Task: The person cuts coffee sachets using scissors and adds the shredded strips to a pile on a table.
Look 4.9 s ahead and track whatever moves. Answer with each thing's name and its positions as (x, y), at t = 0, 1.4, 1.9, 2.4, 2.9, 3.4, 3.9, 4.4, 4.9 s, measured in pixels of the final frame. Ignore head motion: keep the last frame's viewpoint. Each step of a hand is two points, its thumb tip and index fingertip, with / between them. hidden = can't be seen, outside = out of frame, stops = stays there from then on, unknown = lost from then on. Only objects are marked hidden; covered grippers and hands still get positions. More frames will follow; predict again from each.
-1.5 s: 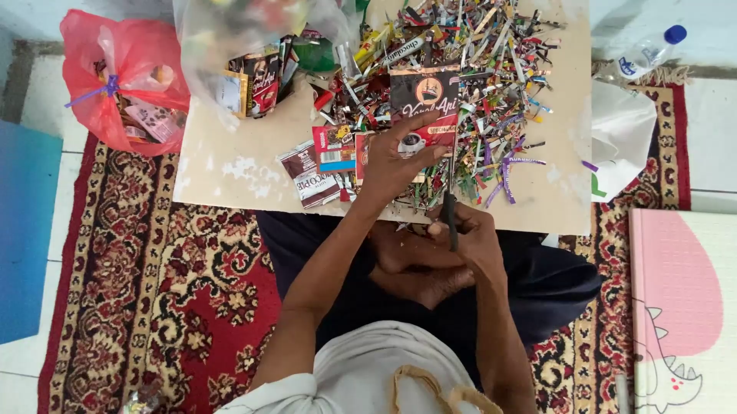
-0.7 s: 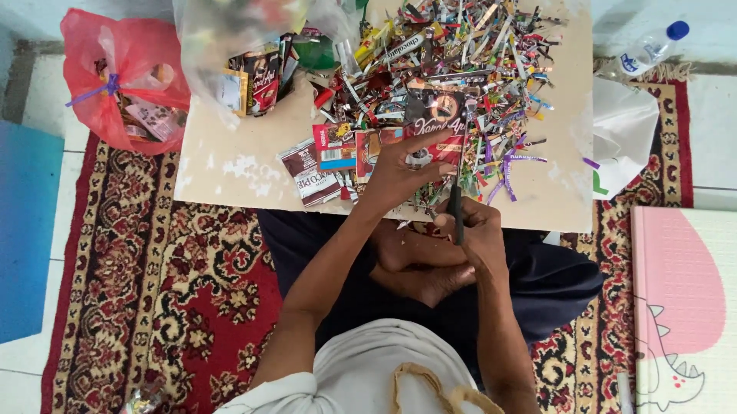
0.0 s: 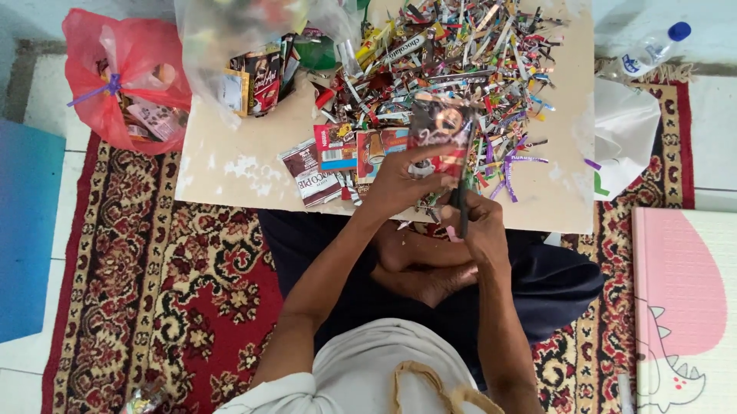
black-handled scissors: (464, 182) (438, 202) (440, 200) (446, 194) (450, 188) (458, 167) (458, 167) (439, 198) (436, 199)
black and red Kapal Api coffee sachet: (440, 137) (409, 116) (416, 118) (425, 129) (431, 139) (425, 145) (425, 155) (394, 112) (408, 121)
left hand: (449, 176)/(451, 142) (432, 154)/(424, 117) (436, 155)/(433, 119) (442, 166)/(442, 134) (444, 178)/(446, 145) (432, 184)/(442, 158) (428, 191)/(436, 171) (417, 148)/(413, 119) (426, 158)/(423, 129)
right hand: (430, 205)/(442, 217) (414, 231)/(425, 232) (416, 226)/(427, 233) (420, 218)/(431, 226) (419, 210)/(438, 228) (427, 193)/(448, 210) (434, 189)/(446, 205) (417, 229)/(423, 217) (416, 226)/(424, 222)

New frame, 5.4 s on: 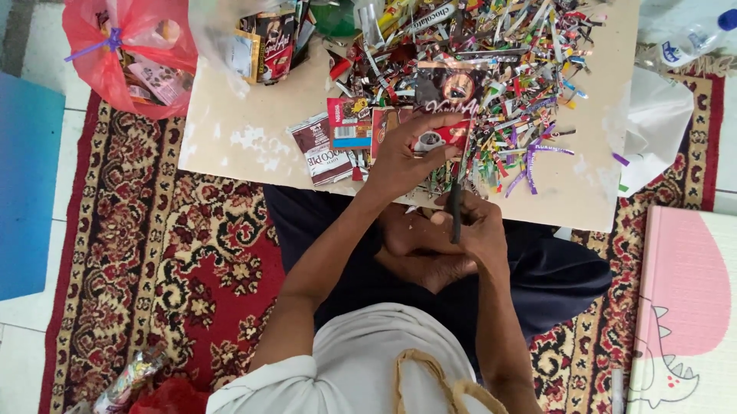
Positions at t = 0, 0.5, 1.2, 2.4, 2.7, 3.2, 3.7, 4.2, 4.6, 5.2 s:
black-handled scissors: (457, 184) (465, 177) (488, 161) (453, 195) (456, 193) (458, 191) (458, 188) (469, 172) (458, 176) (459, 176)
black and red Kapal Api coffee sachet: (444, 108) (448, 118) (434, 114) (439, 108) (442, 114) (446, 120) (450, 126) (446, 146) (437, 153) (436, 156)
left hand: (453, 149)/(457, 115) (459, 157)/(465, 123) (447, 156)/(455, 124) (451, 147)/(453, 114) (452, 151)/(456, 119) (452, 156)/(457, 128) (453, 162)/(457, 134) (452, 179)/(462, 156) (440, 189)/(446, 167) (441, 186)/(447, 169)
right hand: (429, 209)/(435, 208) (433, 198)/(454, 218) (451, 189)/(462, 190) (436, 222)/(440, 213) (429, 221)/(436, 212) (431, 218)/(438, 209) (430, 219)/(437, 211) (441, 201)/(457, 205) (426, 201)/(449, 209) (429, 204)/(448, 214)

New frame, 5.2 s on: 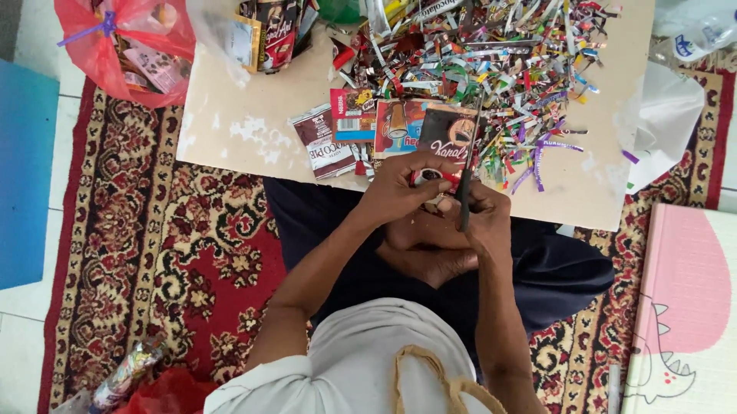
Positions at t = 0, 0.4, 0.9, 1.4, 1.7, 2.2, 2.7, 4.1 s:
black-handled scissors: (466, 171) (480, 164) (448, 199) (455, 198) (458, 197) (466, 196) (468, 192) (475, 182)
black and red Kapal Api coffee sachet: (443, 151) (447, 164) (433, 97) (445, 104) (453, 105) (467, 122) (462, 132) (459, 148)
left hand: (448, 182)/(454, 164) (449, 196)/(455, 182) (448, 137)/(453, 109) (452, 142)/(453, 116) (455, 148)/(454, 121) (460, 162)/(465, 135) (460, 167)/(468, 141) (458, 174)/(466, 155)
right hand: (435, 200)/(454, 210) (451, 192)/(466, 208) (428, 228)/(439, 228) (432, 228)/(441, 226) (436, 228)/(445, 225) (435, 221)/(444, 222) (438, 218)/(445, 218) (446, 211)/(455, 219)

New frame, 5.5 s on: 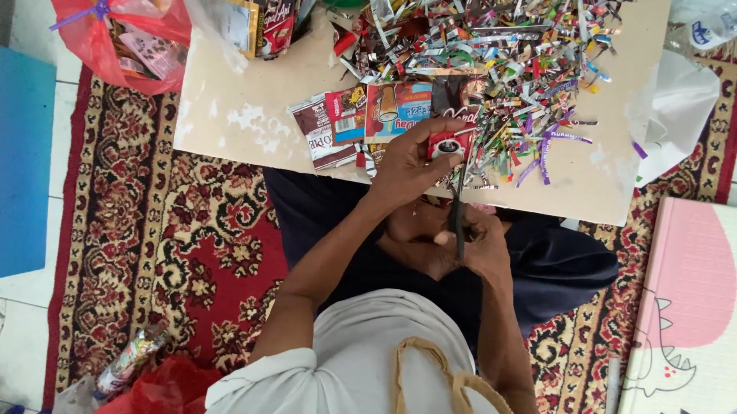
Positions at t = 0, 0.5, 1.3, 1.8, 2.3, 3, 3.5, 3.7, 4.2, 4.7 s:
black and red Kapal Api coffee sachet: (455, 118) (452, 120) (460, 135) (464, 142) (461, 149) (459, 149) (458, 147) (459, 144) (448, 151) (450, 150)
left hand: (455, 157)/(457, 122) (454, 155)/(457, 119) (460, 173)/(468, 147) (461, 173)/(471, 148) (460, 177)/(466, 144) (459, 174)/(463, 144) (459, 170)/(462, 142) (460, 169)/(465, 139) (449, 172)/(453, 143) (453, 170)/(458, 140)
right hand: (431, 239)/(452, 231) (438, 231)/(451, 234) (434, 220)/(453, 232) (434, 209)/(453, 231) (436, 223)/(446, 222) (433, 224)/(445, 224) (428, 220)/(446, 223) (435, 219)/(450, 218) (429, 221)/(443, 226) (432, 227)/(442, 224)

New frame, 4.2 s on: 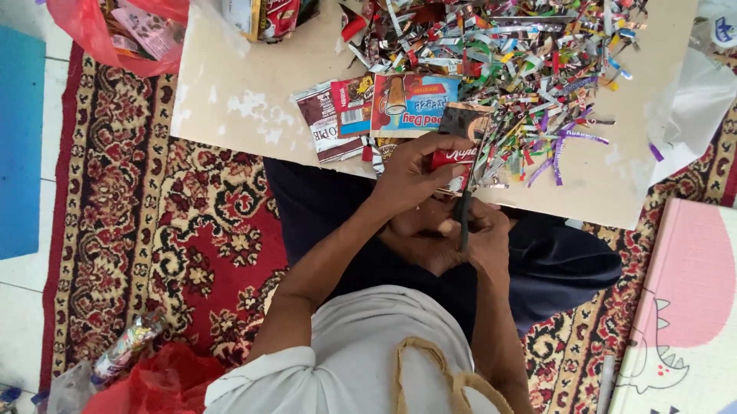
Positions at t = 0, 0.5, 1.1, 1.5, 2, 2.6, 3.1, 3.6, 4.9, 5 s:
black-handled scissors: (466, 192) (466, 195) (467, 197) (471, 198) (477, 192) (517, 159) (462, 212) (462, 213) (468, 206) (468, 204)
black and red Kapal Api coffee sachet: (459, 147) (462, 147) (463, 141) (468, 147) (468, 153) (457, 154) (458, 128) (461, 131) (474, 142) (474, 139)
left hand: (459, 169)/(465, 140) (463, 167)/(471, 136) (464, 165)/(472, 133) (468, 167)/(478, 135) (470, 175)/(478, 146) (458, 177)/(466, 148) (458, 162)/(464, 116) (459, 170)/(467, 127) (471, 168)/(480, 146) (467, 169)/(473, 145)
right hand: (435, 219)/(449, 224) (438, 225)/(448, 221) (432, 230)/(446, 230) (436, 223)/(454, 233) (448, 216)/(460, 233) (481, 191)/(487, 175) (456, 239)/(461, 235) (453, 240)/(463, 231) (432, 234)/(457, 214) (431, 235)/(456, 213)

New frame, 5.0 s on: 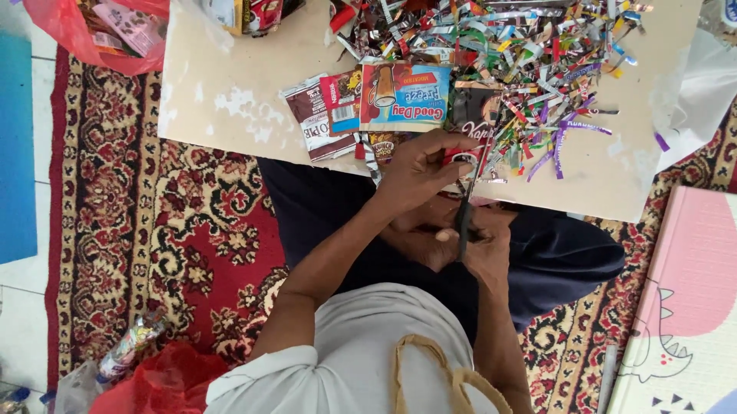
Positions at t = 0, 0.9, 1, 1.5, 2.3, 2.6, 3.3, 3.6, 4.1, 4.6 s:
black-handled scissors: (466, 199) (471, 195) (471, 196) (470, 196) (469, 190) (467, 187) (468, 175) (470, 176) (471, 178) (476, 177)
left hand: (463, 165)/(469, 140) (467, 169)/(479, 147) (469, 166)/(478, 143) (471, 163)/(478, 142) (468, 155)/(475, 139) (465, 149)/(472, 134) (472, 138)/(477, 120) (471, 138)/(477, 122) (469, 144)/(476, 123) (466, 158)/(475, 142)
right hand: (429, 231)/(454, 208) (444, 219)/(456, 221) (448, 224)/(458, 229) (433, 217)/(450, 210) (430, 211)/(445, 216) (428, 207)/(442, 205) (428, 201)/(441, 208) (432, 203)/(445, 207) (437, 201)/(450, 210) (448, 208)/(451, 211)

